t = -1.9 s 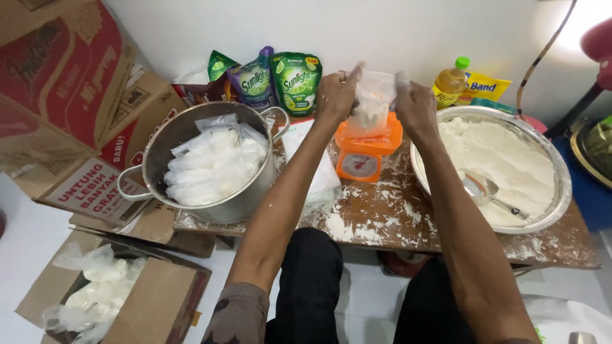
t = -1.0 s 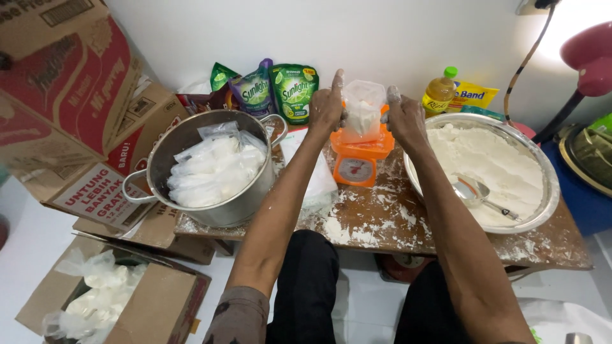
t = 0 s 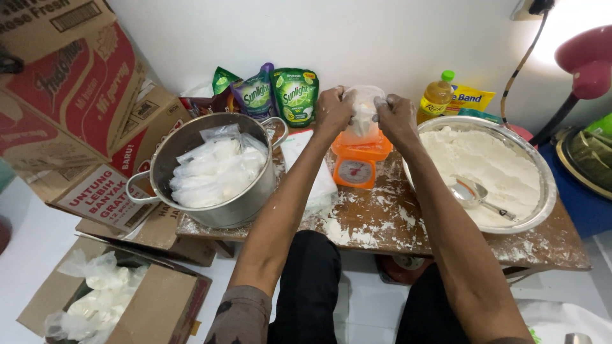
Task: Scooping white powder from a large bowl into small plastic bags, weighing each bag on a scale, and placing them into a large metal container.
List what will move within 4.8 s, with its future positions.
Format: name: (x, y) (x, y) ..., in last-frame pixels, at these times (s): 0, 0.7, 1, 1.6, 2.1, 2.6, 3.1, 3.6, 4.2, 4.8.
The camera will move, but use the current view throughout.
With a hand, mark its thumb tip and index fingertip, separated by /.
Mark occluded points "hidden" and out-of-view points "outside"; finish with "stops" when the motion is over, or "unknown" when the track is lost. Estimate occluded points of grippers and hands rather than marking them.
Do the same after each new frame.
small clear plastic bag of white powder: (363, 115) (423, 99) (471, 130) (502, 159) (483, 150) (473, 142) (472, 145) (482, 161) (499, 176) (500, 156)
metal flour scoop: (474, 195) (474, 195) (474, 195) (474, 195) (472, 194) (473, 186) (485, 184) (583, 186) (509, 171) (523, 189)
left hand: (354, 93)/(355, 99) (415, 59)/(421, 70) (468, 90)/(466, 100) (494, 135)/(486, 148) (470, 127)/(470, 140) (461, 122)/(460, 135) (461, 122)/(460, 135) (477, 135)/(467, 155) (499, 154)/(494, 173) (491, 136)/(491, 141)
right hand: (376, 100)/(376, 114) (448, 72)/(443, 89) (509, 115)/(494, 114) (539, 149)/(516, 161) (491, 199)/(488, 205) (499, 200)/(495, 204) (510, 202)/(507, 203) outside (560, 163)/(543, 173) (577, 199)/(566, 208)

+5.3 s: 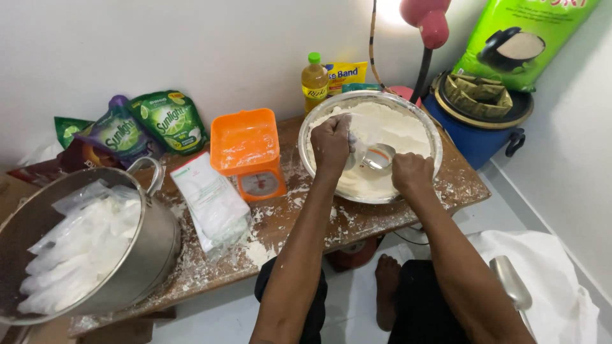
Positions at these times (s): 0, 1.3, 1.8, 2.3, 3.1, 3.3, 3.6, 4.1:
small clear plastic bag of white powder: (358, 140) (372, 149) (373, 148) (356, 136) (275, 122) (251, 119) (227, 120) (222, 123)
metal flour scoop: (381, 158) (366, 166) stops
left hand: (349, 117)/(352, 125) (364, 124)/(367, 126) (365, 122)/(368, 129) (345, 103)/(346, 107) (245, 88)/(255, 94) (216, 83)/(228, 87) (189, 88)/(200, 91) (194, 101)/(200, 102)
right hand: (399, 166)/(399, 174) (386, 139)/(380, 138) (390, 134)/(385, 134) (377, 116)/(377, 124) (299, 95)/(300, 109) (274, 86)/(274, 98) (245, 89)/(243, 96) (234, 102)/(237, 111)

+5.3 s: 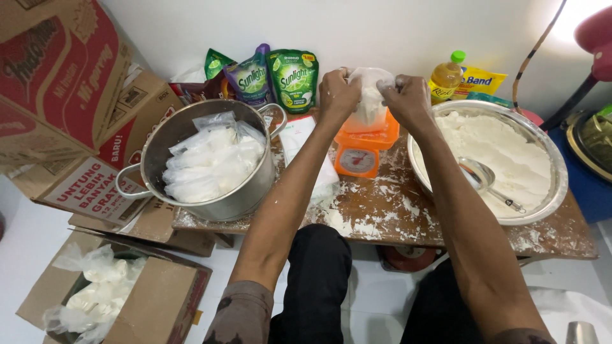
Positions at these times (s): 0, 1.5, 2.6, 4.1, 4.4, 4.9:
left hand: (358, 77)/(352, 79) (330, 67)/(336, 94) (300, 131)/(310, 139) (299, 153)/(305, 156) (305, 138)/(310, 141) (333, 93)/(334, 107)
right hand: (382, 89)/(390, 102) (409, 75)/(399, 100) (473, 173)/(453, 188) (470, 184)/(453, 185) (458, 171)/(442, 174) (418, 109)/(414, 120)

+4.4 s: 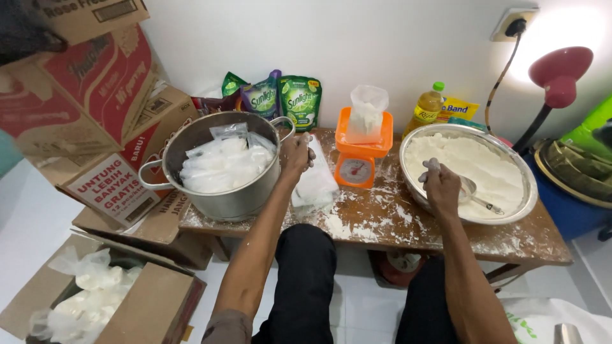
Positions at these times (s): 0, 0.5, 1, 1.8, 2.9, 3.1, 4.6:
small clear plastic bag of white powder: (367, 115) (367, 115) (363, 113) (379, 102) (373, 191) (375, 195) (372, 186)
left hand: (308, 139)/(312, 142) (334, 99)/(334, 112) (355, 90)/(353, 102) (377, 64)/(377, 79) (370, 171)/(367, 170) (360, 182)/(361, 183) (363, 168)/(363, 166)
right hand: (432, 160)/(421, 165) (400, 112)/(397, 123) (377, 97)/(377, 106) (397, 78)/(399, 90) (389, 183)/(387, 178) (389, 187)/(386, 183) (386, 166)/(392, 167)

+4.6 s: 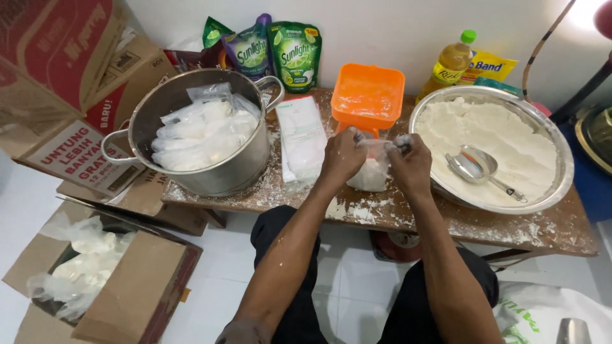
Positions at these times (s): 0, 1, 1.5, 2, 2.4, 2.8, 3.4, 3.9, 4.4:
left hand: (361, 147)/(362, 144) (356, 144)/(360, 141) (354, 144)/(352, 135) (362, 147)/(357, 137) (364, 136)/(355, 128) (359, 145)/(370, 129) (357, 144)/(356, 140) (362, 137)/(360, 146) (367, 135)/(362, 152)
right hand: (391, 143)/(398, 144) (397, 149)/(397, 139) (390, 151)/(393, 137) (390, 149)/(396, 140) (389, 151)/(387, 142) (392, 150)/(392, 137) (392, 141)/(397, 130) (392, 148)/(392, 142) (392, 131)/(393, 129)

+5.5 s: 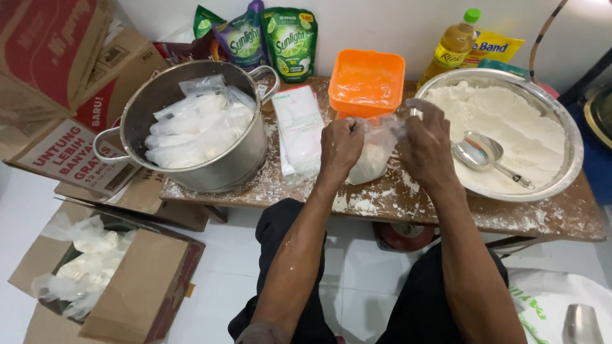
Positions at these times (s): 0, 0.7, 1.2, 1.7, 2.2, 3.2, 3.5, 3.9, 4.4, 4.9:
left hand: (358, 126)/(353, 142) (367, 121)/(364, 139) (360, 118)/(365, 110) (362, 125)/(366, 116) (363, 121)/(367, 125) (376, 139)/(359, 144) (375, 135)/(357, 145) (375, 132)/(361, 139) (372, 133)/(369, 128) (376, 159)/(362, 132)
right hand: (397, 126)/(403, 133) (417, 119)/(419, 112) (397, 131)/(394, 124) (410, 129)/(405, 117) (408, 147)/(404, 142) (408, 140)/(407, 138) (410, 132)/(412, 135) (384, 171)/(395, 148) (389, 154)/(392, 161) (392, 155)/(394, 166)

